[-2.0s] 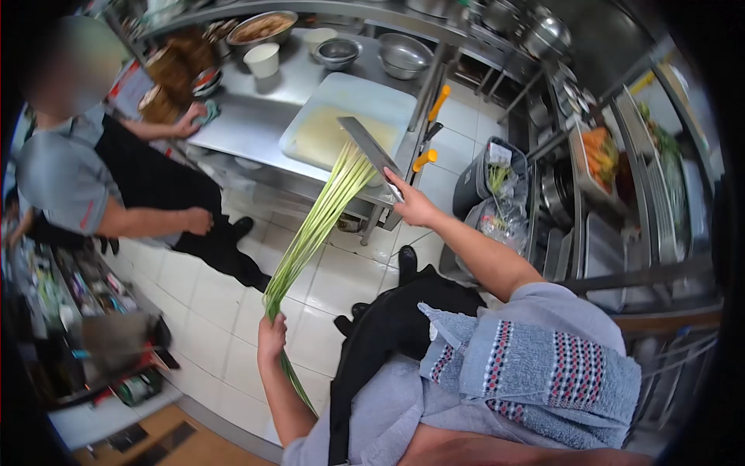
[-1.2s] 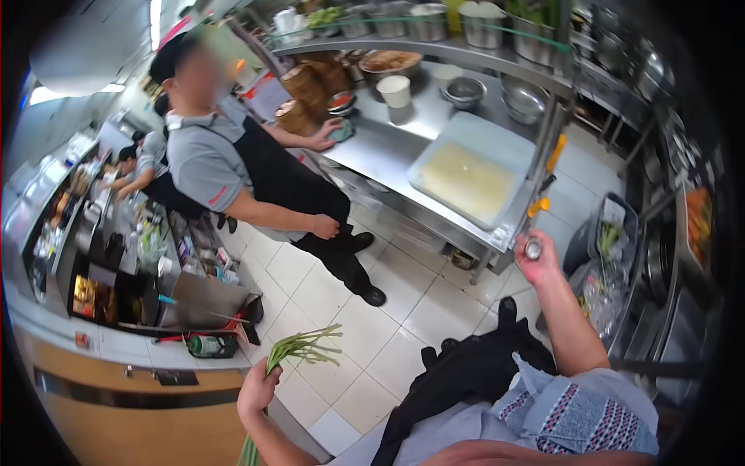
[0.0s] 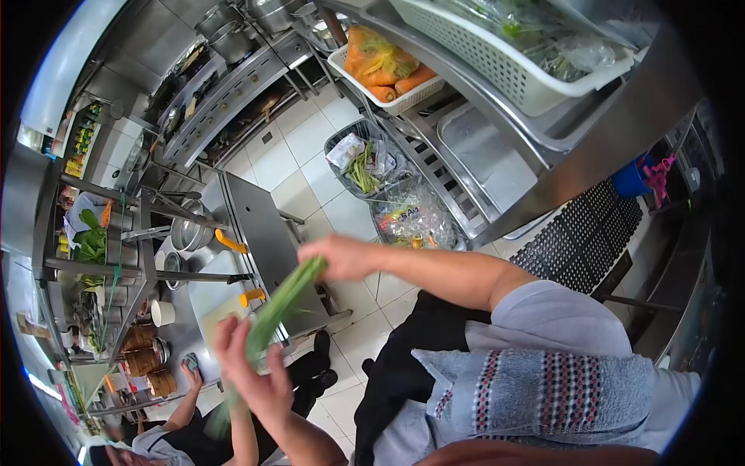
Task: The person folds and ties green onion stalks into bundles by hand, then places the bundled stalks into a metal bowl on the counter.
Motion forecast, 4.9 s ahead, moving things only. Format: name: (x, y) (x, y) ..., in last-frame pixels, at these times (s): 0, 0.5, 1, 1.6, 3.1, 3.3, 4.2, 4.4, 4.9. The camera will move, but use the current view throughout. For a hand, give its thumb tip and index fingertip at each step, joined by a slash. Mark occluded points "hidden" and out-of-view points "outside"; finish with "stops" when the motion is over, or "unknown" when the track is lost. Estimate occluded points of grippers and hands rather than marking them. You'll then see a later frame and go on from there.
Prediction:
bunch of long green onion stalks: (277, 309) (370, 148) (297, 149) (362, 118) (454, 276) (449, 274) (453, 255) (430, 234) (353, 147)
loose thin green leaves: hidden hidden hidden (355, 249) (381, 244) (347, 251) (300, 112) (356, 196) hidden
left hand: (276, 344)/(248, 325) (348, 233)/(328, 199) (323, 220)/(316, 194) (354, 276)/(350, 274) (379, 265)/(378, 265) (357, 265)/(357, 265) (326, 117)/(318, 115) (389, 181)/(376, 181) (352, 150)/(352, 147)
right hand: (313, 282)/(310, 271) (340, 125)/(341, 122) (268, 98)/(275, 106) (360, 143)/(366, 155) (451, 290)/(456, 296) (452, 290)/(457, 297) (478, 261)/(482, 272) (445, 237)/(450, 250) (359, 149)/(366, 164)

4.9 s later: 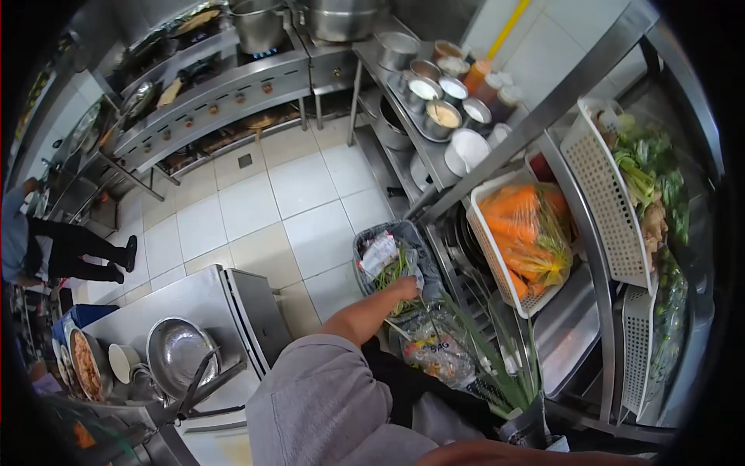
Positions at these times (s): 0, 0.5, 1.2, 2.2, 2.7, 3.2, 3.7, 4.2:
bunch of long green onion stalks: (503, 373) (457, 180) (243, 34) (107, 96) (94, 138) (66, 156) (116, 176) (118, 171)
left hand: (418, 290)/(411, 278) (272, 190)/(273, 183) (253, 105)/(242, 105) (120, 80)/(128, 82) (104, 104)/(106, 107) (81, 161)/(81, 164) (122, 179)/(122, 187) (121, 185)/(118, 194)
right hand: (537, 409)/(533, 415) (469, 206)/(467, 224) (221, 37)/(225, 45) (194, 79)/(188, 99) (163, 114)/(163, 120) (88, 159)/(86, 159) (119, 171)/(105, 191) (120, 162)/(116, 168)

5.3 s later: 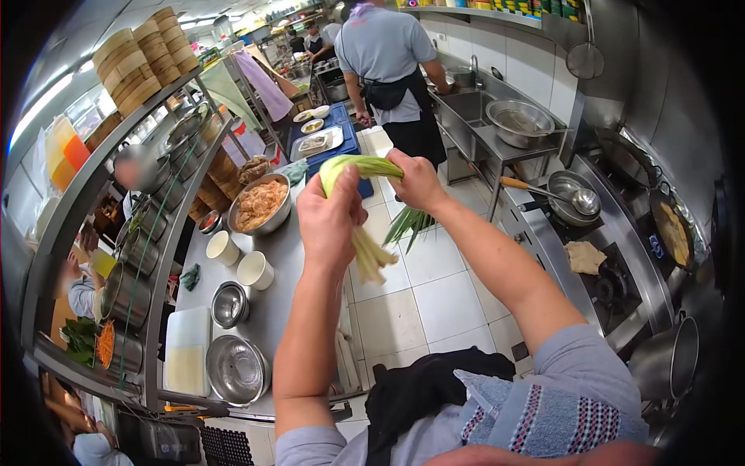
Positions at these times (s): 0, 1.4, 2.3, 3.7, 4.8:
bunch of long green onion stalks: (367, 169) (414, 252) (399, 234) (420, 294) (479, 246)
left hand: (351, 166)/(355, 173) (421, 234)/(414, 238) (328, 206)/(349, 242) (389, 246)/(399, 269) (492, 215)/(481, 226)
right hand: (387, 171)/(388, 164) (454, 192)/(446, 184) (398, 204)/(396, 198) (449, 236)/(454, 221) (487, 273)/(488, 269)

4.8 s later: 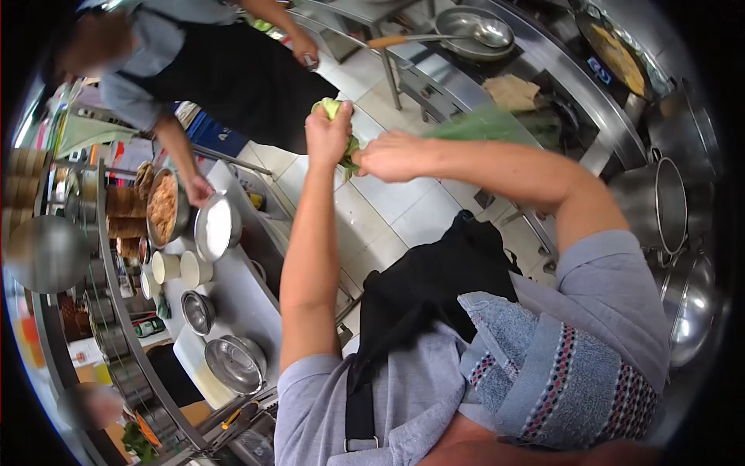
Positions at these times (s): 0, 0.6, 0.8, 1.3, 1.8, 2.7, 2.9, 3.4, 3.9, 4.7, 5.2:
bunch of long green onion stalks: (347, 146) (468, 74) (469, 47) (506, 46) outside (310, 122) (311, 153) (325, 104) (414, 7) (386, 28) (349, 46)
left hand: (347, 102)/(341, 121) (456, 60)/(456, 67) (437, 31)/(434, 37) (476, 28)/(473, 35) outside (309, 101)/(309, 109) (303, 124)/(304, 133) (290, 80)/(303, 74) outside (364, 13)/(371, 14) (342, 46)/(350, 45)
right hand: (371, 171)/(372, 165) (492, 47)/(494, 36) (498, 27)/(504, 15) (534, 31)/(538, 14) (390, 15)/(379, 5) (353, 145)/(350, 142) (324, 148)/(320, 142) (339, 90)/(326, 71) (407, 3)/outside (402, 16)/(360, 34) (365, 60)/(331, 56)

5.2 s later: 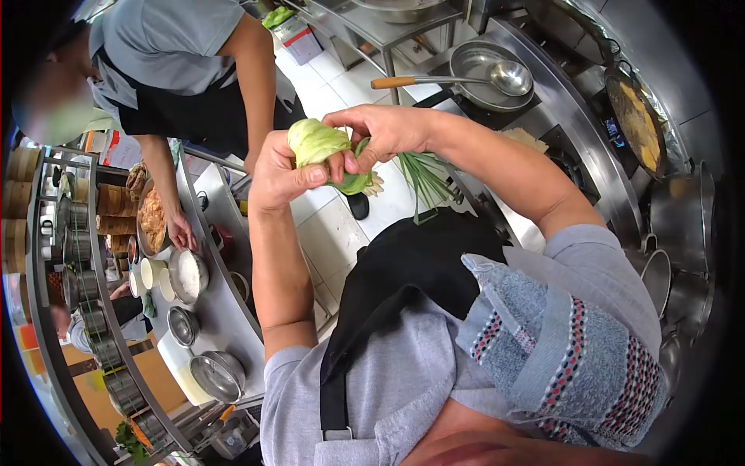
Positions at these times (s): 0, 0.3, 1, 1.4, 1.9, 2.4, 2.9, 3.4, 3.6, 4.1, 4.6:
bunch of long green onion stalks: (334, 157) (320, 162) (321, 140) (330, 141) (338, 166) (321, 212) (254, 213) (335, 110) (356, 98) (277, 51) (262, 12)
left hand: (321, 178)/(333, 164) (312, 174)/(312, 149) (305, 134)/(304, 117) (308, 129)/(309, 113) (321, 136)/(325, 128) (319, 167)/(323, 155) (238, 167)/(238, 152) (314, 68)/(321, 59) (335, 77)/(338, 68) (261, 39)/(268, 30) (256, 2)/outside
right hand: (351, 178)/(316, 148) (323, 177)/(312, 152) (320, 152)/(330, 132) (323, 144)/(334, 125) (328, 167)/(336, 142) (362, 192)/(358, 182) (302, 208)/(334, 206) (337, 38)/(319, 68) (362, 36)/(338, 46) (305, 21)/(307, 19) outside

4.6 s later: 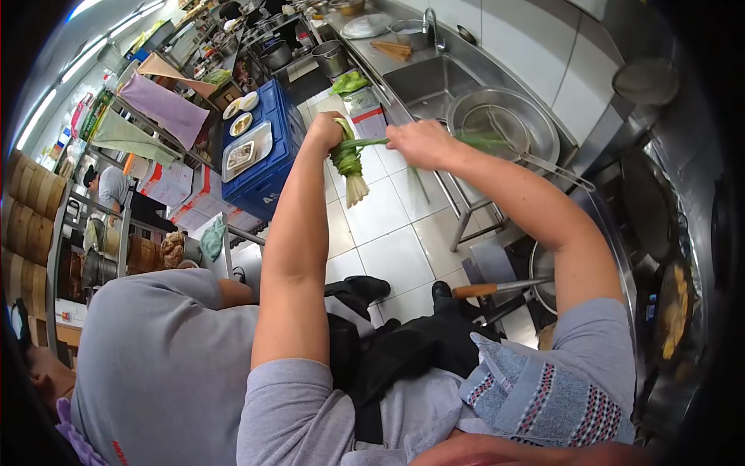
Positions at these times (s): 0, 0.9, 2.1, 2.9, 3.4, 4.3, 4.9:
bunch of long green onion stalks: (347, 157) (355, 113) (323, 50) (279, 42) (257, 52) (272, 36) (254, 36)
left hand: (339, 128)/(349, 123) (352, 96)/(355, 96) (327, 42)/(330, 41) (280, 48)/(281, 45) (256, 47)/(258, 44) (275, 40)/(278, 38) (260, 40)/(262, 37)
right hand: (397, 149)/(406, 147) (394, 108)/(401, 108) (352, 57)/(357, 60) (279, 19)/(274, 24) (278, 40)/(274, 41) (275, 25)/(277, 23) (264, 20)/(264, 19)

